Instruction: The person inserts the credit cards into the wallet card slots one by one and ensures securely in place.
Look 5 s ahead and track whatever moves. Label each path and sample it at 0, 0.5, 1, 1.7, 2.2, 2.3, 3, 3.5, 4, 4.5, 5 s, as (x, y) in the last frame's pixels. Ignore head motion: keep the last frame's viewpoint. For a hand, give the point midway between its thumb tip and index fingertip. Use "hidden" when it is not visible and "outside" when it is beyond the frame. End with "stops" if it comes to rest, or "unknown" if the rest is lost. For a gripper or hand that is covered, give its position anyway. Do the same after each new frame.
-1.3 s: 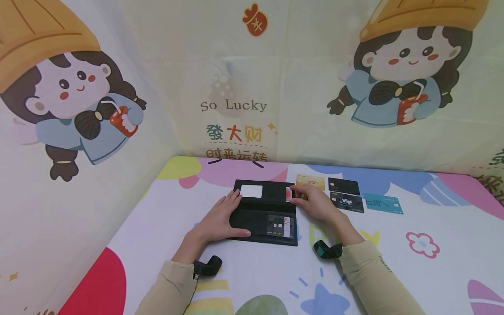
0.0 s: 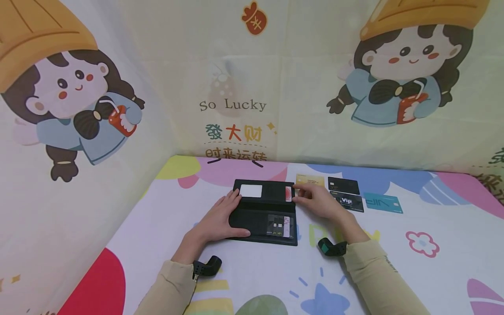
right hand: (294, 194) (298, 193) (301, 193) (309, 192) (322, 191) (324, 191) (343, 194) (351, 198) (355, 202) (358, 204) (358, 206)

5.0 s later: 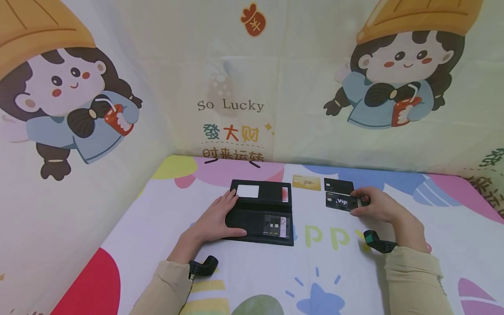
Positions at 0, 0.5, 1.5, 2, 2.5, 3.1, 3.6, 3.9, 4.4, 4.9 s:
black VIP card: (342, 202) (344, 203) (341, 204) (340, 204) (339, 203) (338, 203) (335, 198) (331, 194) (322, 193) (315, 188)
right hand: (353, 207) (354, 207) (352, 206) (350, 205) (350, 204) (349, 203) (346, 199) (343, 196) (335, 194) (328, 191)

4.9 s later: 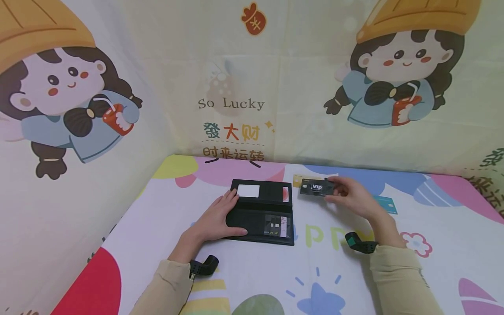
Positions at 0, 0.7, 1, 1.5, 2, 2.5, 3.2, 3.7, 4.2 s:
black VIP card: (317, 187) (308, 187) (303, 188) (298, 190) (295, 191) (294, 193) (291, 193) (289, 193) (286, 192)
right hand: (328, 191) (318, 189) (314, 190) (307, 192) (304, 194) (302, 194) (302, 193) (303, 193) (298, 193)

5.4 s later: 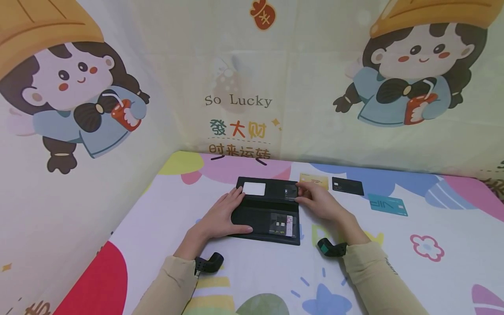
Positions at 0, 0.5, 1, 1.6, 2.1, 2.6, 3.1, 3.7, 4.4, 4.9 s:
right hand: (296, 194) (294, 195) (293, 194) (291, 193) (290, 193) (291, 192) (296, 189) (304, 184) (319, 177) (324, 178)

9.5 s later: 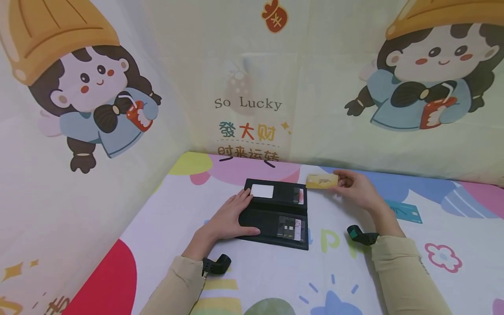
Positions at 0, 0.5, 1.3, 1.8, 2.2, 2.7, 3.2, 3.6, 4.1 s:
gold card: (321, 181) (319, 182) (309, 186) (305, 189) (305, 190) (304, 191) (305, 190) (305, 189) (304, 194)
right hand: (334, 182) (330, 182) (320, 187) (316, 189) (314, 191) (315, 192) (315, 191) (315, 191) (313, 195)

